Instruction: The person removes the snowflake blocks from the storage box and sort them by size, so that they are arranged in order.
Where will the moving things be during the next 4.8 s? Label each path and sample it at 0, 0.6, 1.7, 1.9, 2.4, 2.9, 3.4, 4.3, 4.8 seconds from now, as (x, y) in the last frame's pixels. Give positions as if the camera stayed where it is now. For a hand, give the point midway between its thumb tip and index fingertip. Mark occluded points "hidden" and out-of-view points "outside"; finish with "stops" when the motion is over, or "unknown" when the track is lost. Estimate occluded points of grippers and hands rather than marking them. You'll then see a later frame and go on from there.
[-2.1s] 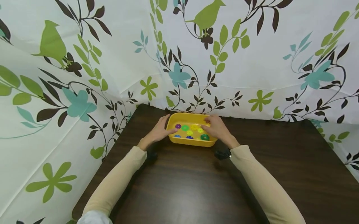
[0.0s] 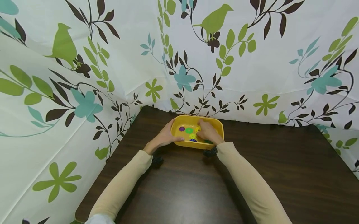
yellow snowflake block: (197, 129) (198, 130) (210, 130) (215, 130) (226, 133) (232, 136) (228, 139) stops
right hand: (197, 130) (198, 133) (206, 131) (212, 131) (224, 134) (230, 136) (224, 140) stops

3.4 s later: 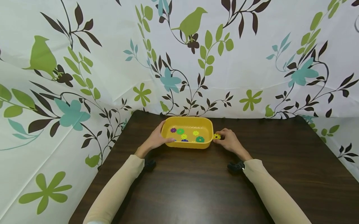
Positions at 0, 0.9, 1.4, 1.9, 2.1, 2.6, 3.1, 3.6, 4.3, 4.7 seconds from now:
dark green snowflake block: (200, 139) (200, 139) (200, 139) (200, 139) (200, 139) (200, 139) (198, 139) (197, 138) (196, 132) (201, 131)
right hand: (214, 137) (214, 137) (214, 138) (214, 127) (207, 129) (199, 141) (199, 142) (198, 140) (194, 134) (199, 132)

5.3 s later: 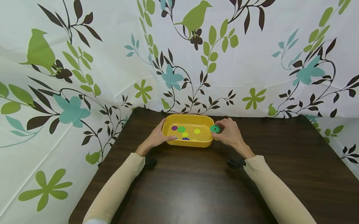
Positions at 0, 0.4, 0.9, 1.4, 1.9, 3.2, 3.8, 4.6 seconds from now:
dark green snowflake block: (215, 129) (220, 131) (226, 134) (227, 136) stops
right hand: (213, 130) (220, 131) (226, 135) (226, 138) (226, 138) (193, 127) (180, 134) (179, 134)

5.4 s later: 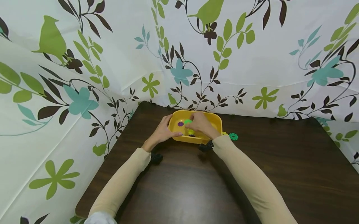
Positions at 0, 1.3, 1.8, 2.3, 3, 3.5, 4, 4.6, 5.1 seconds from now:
light green snowflake block: (188, 123) (230, 127) (241, 133) (244, 137) stops
right hand: (187, 126) (230, 128) (241, 134) (244, 138) (245, 138) (232, 126) (199, 129) (180, 134) (180, 135)

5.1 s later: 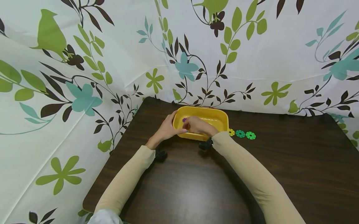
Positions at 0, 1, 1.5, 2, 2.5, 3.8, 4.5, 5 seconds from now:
light blue snowflake block: hidden hidden (187, 131) (187, 131) (187, 131) hidden (188, 129) (193, 125)
right hand: (185, 132) (184, 133) (185, 133) (184, 132) (187, 133) (183, 133) (186, 131) (191, 127)

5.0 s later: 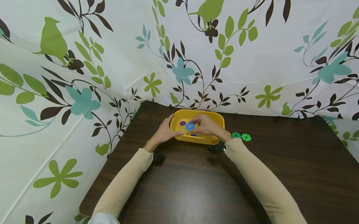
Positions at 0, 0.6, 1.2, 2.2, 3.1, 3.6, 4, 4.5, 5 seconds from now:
light blue snowflake block: (190, 127) (209, 126) (234, 128) (258, 137) stops
right hand: (188, 130) (209, 127) (234, 130) (260, 138) (256, 138) (239, 127) (212, 128) (198, 136) (195, 137)

